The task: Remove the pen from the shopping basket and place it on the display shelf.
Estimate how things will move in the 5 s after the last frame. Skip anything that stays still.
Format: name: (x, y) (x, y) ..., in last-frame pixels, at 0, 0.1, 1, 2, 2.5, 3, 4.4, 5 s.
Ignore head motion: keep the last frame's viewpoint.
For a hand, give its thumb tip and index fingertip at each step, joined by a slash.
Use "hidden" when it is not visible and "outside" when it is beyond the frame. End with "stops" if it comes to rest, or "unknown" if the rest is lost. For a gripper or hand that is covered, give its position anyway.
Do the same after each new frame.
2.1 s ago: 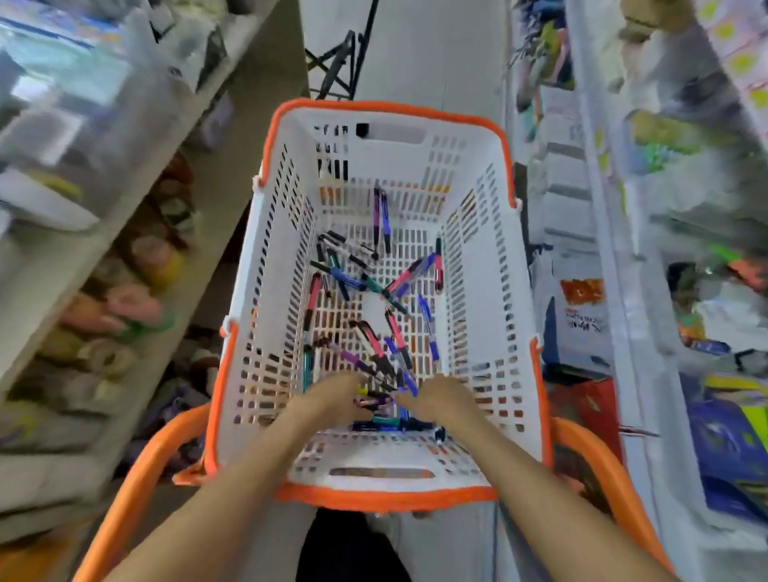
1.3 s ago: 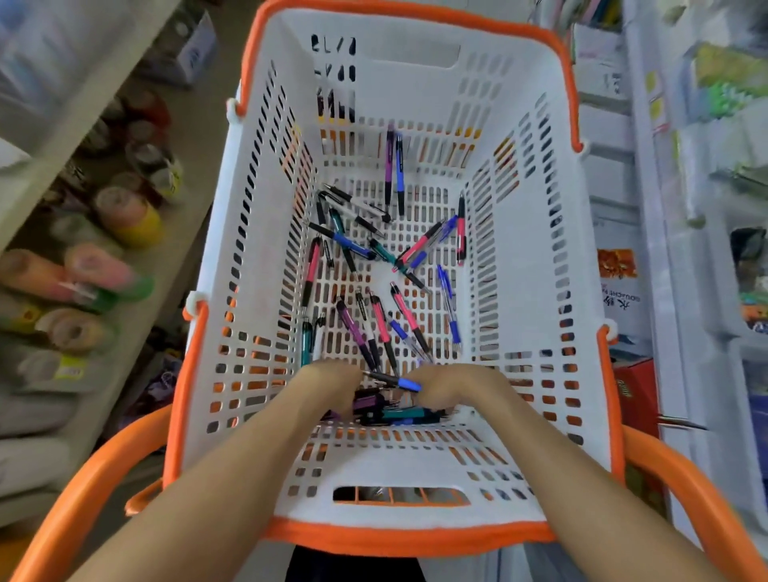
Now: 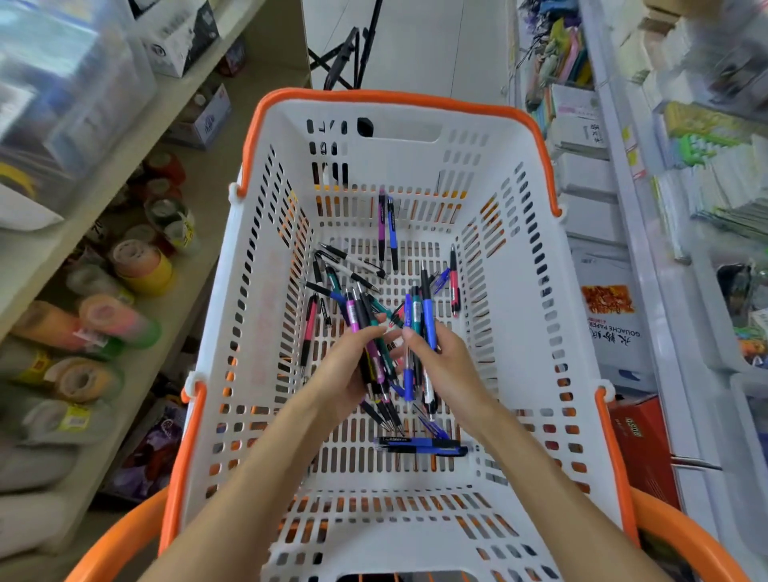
bunch of assorted pens: (384, 342) (381, 344) (375, 341) (331, 334) (375, 373) (381, 378) (351, 332) (383, 389)
white pen with black grip: hidden hidden (411, 364) (419, 328) (416, 376) (421, 364) hidden hidden
left hand: (390, 326)/(393, 317) (392, 325)/(407, 323) (394, 320)/(401, 321) (359, 323)/(362, 324) (407, 382)/(416, 384) (418, 396)/(424, 396) (384, 319)/(396, 322) (421, 399)/(420, 397)
right hand: (403, 326)/(396, 324) (400, 332)/(397, 320) (422, 315)/(407, 336) (440, 307)/(448, 311) (417, 314)/(424, 343) (419, 327)/(405, 340) (399, 322)/(394, 321) (399, 328)/(398, 321)

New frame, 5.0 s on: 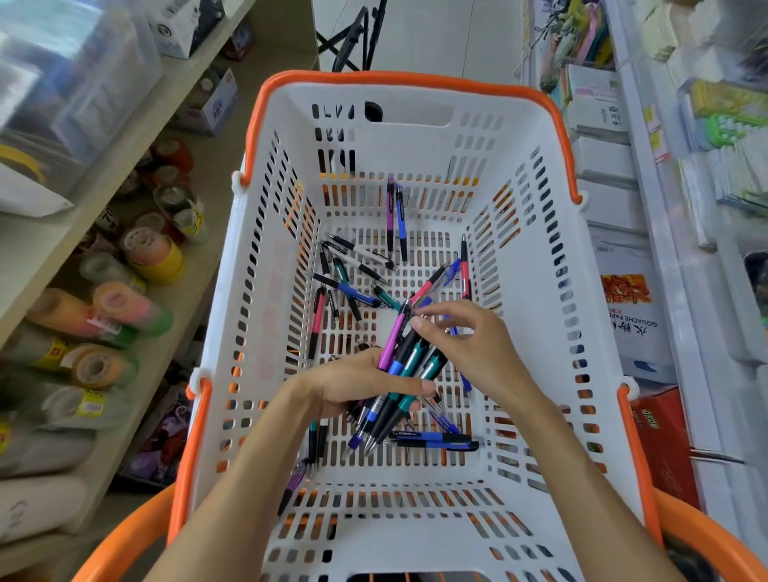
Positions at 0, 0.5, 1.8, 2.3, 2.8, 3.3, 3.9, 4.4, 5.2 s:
bunch of assorted pens: (396, 378) (369, 340) (400, 361) (400, 403) (403, 388) (406, 375) (362, 311) (344, 314) (348, 314)
blue pen with black grip: hidden (411, 275) (425, 343) (439, 395) (441, 384) (437, 369) hidden hidden hidden
yellow pen with black grip: hidden hidden hidden hidden hidden (403, 360) (407, 263) (363, 301) (360, 297)
left hand: (436, 388)/(434, 386) (394, 317)/(407, 319) (429, 363)/(434, 356) (432, 409)/(447, 404) (431, 396)/(447, 394) (431, 388)/(444, 383) (379, 294)/(398, 289) (376, 298)/(377, 294) (373, 293)/(381, 291)
right hand: (413, 316)/(411, 309) (453, 289)/(456, 292) (447, 285)/(435, 293) (404, 334)/(403, 344) (418, 322)/(410, 331) (428, 311)/(420, 310) (419, 320)/(425, 300) (388, 349)/(387, 334) (362, 370)/(370, 360)

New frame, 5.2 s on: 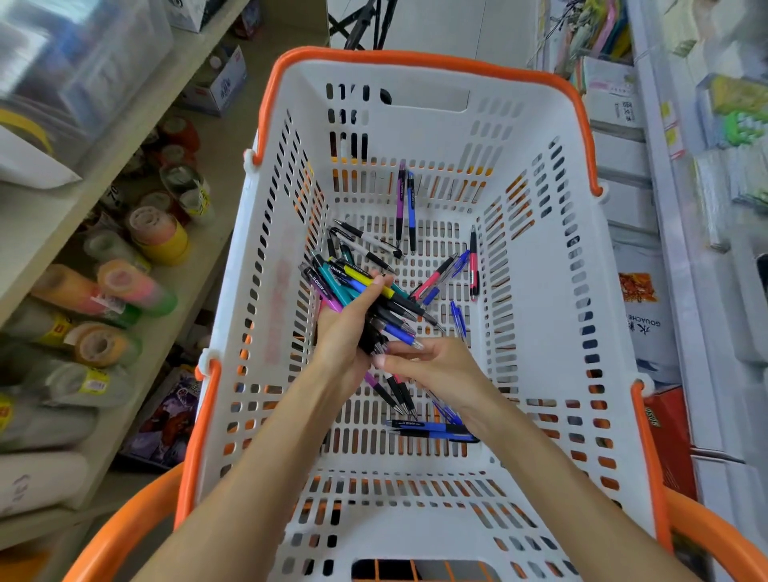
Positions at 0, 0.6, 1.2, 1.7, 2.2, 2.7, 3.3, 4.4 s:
bunch of assorted pens: (358, 300) (344, 288) (356, 294) (350, 296) (405, 354) (419, 351) (394, 324) hidden
yellow pen with black grip: (370, 283) (351, 268) (364, 270) (365, 274) (436, 377) hidden hidden hidden
purple pen with black grip: hidden hidden (379, 336) (440, 443) (434, 350) (442, 341) hidden hidden
left hand: (384, 280)/(391, 278) (365, 265)/(370, 262) (377, 266)/(385, 260) (371, 276)/(381, 257) (436, 350)/(447, 372) (446, 368)/(453, 357) (400, 327)/(411, 323) unknown
right hand: (371, 356)/(379, 347) (386, 342)/(381, 336) (386, 348)/(385, 345) (456, 425)/(439, 419) (439, 293)/(433, 309) (454, 298)/(437, 278) (482, 293)/(445, 308) outside

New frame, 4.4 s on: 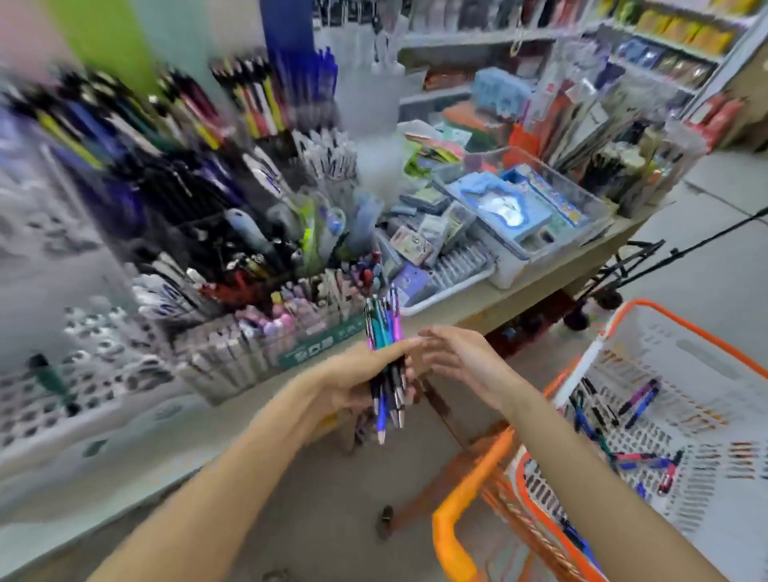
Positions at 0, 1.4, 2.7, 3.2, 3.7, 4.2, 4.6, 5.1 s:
bunch of assorted pens: (385, 358) (155, 175) (156, 192) (125, 169) (80, 165) (69, 172) (119, 160) (87, 180)
blue pen with black grip: hidden hidden hidden hidden hidden hidden (145, 140) (167, 54)
yellow pen with black grip: hidden (174, 191) (209, 71) hidden hidden hidden hidden hidden
purple pen with black grip: (397, 330) (129, 153) (127, 175) (95, 157) (53, 157) (38, 157) (95, 152) (57, 165)
teal pen with black grip: hidden (156, 141) (157, 163) (149, 165) (187, 35) hidden hidden hidden
translucent blue pen: (382, 410) hidden (160, 257) hidden hidden hidden hidden hidden
left hand: (421, 342)/(410, 359) (181, 149)/(192, 168) (169, 156)/(189, 173) (139, 142)/(171, 156) (97, 135)/(124, 141) (90, 138)/(120, 148) (144, 134)/(175, 140) (107, 152)/(133, 154)
right hand: (431, 331)/(417, 336) (200, 80)/(220, 71) (194, 29)/(204, 26) (186, 85)/(193, 68) (198, 10)/(188, 1) (141, 83)/(143, 72) (126, 105)/(146, 118) (178, 20)/outside

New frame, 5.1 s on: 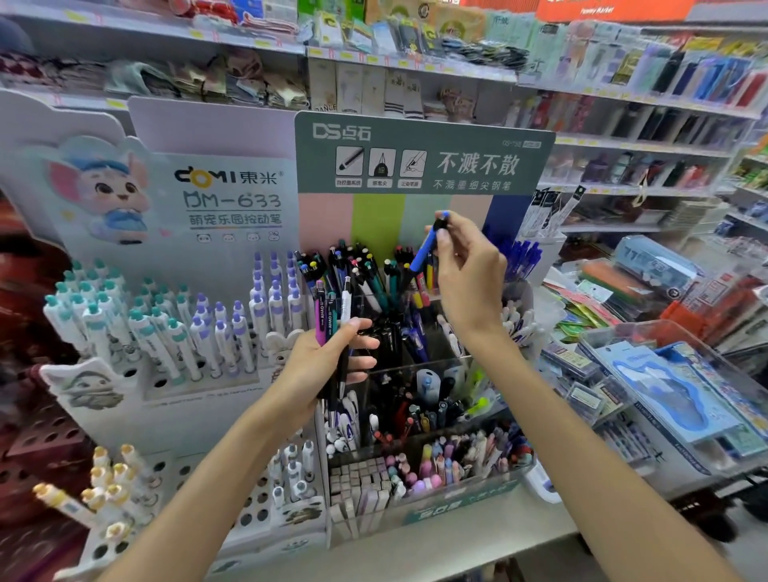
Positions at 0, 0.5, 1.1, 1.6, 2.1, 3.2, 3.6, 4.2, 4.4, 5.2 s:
bunch of assorted pens: (335, 336) (324, 348) (323, 348) (269, 347) (279, 350) (370, 345) (366, 349) hidden hidden hidden
white pen with black grip: (346, 314) (337, 323) (352, 317) (345, 238) hidden hidden hidden hidden hidden hidden
blue pen with black grip: (424, 250) (396, 262) hidden hidden hidden hidden hidden hidden hidden hidden
purple pen with black grip: (319, 322) (310, 330) (314, 331) (263, 326) (274, 332) (369, 329) (367, 331) (419, 293) (390, 242) hidden
teal pen with black grip: hidden hidden (330, 332) (277, 330) (285, 350) (445, 271) (439, 270) hidden hidden hidden
translucent blue pen: hidden hidden hidden (267, 410) (287, 407) (370, 389) (367, 388) (366, 347) (301, 323) (294, 301)
left hand: (356, 317)/(373, 320) (351, 324)/(365, 326) (354, 320)/(370, 319) (304, 322)/(318, 325) (305, 298)/(317, 324) (367, 313)/(398, 321) (365, 314)/(394, 321) (381, 303)/(402, 300) (296, 282)/(318, 272) (270, 254)/(294, 250)
right hand: (444, 231)/(441, 211) (403, 241)/(407, 216) (361, 285)/(356, 277) (352, 207)/(358, 186) (325, 264)/(328, 252) (448, 251)/(452, 233) (442, 245)/(449, 218) (432, 267)/(444, 258) (405, 227)/(425, 210) (336, 267)/(332, 235)

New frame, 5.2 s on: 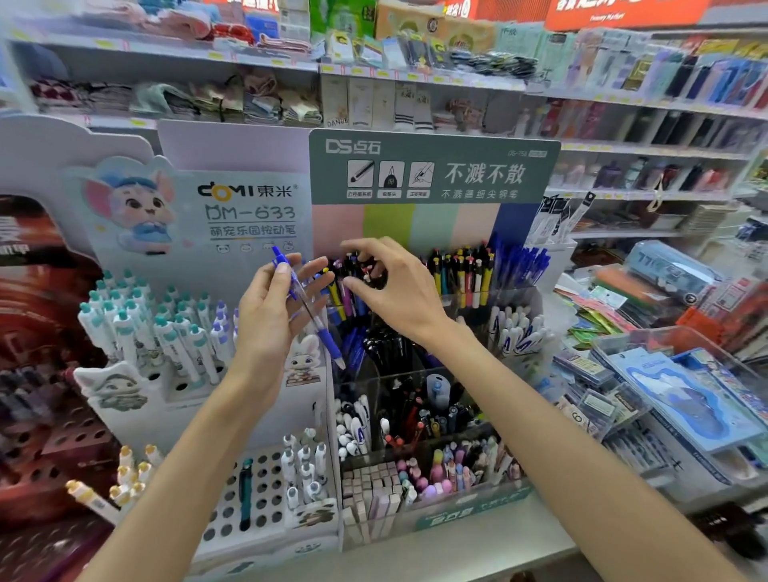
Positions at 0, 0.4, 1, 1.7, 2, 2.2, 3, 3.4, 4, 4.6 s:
translucent blue pen: (307, 307) (454, 271) (525, 248) hidden hidden hidden hidden hidden hidden hidden
left hand: (285, 263)/(307, 259) (453, 243)/(465, 243) (473, 294)/(482, 252) (499, 305)/(511, 274) (593, 439)/(602, 422) outside/(736, 573) outside outside outside outside
right hand: (347, 275)/(343, 245) (459, 299)/(452, 287) (522, 254)/(527, 257) (521, 305)/(526, 303) (652, 520)/(639, 515) outside outside outside outside outside

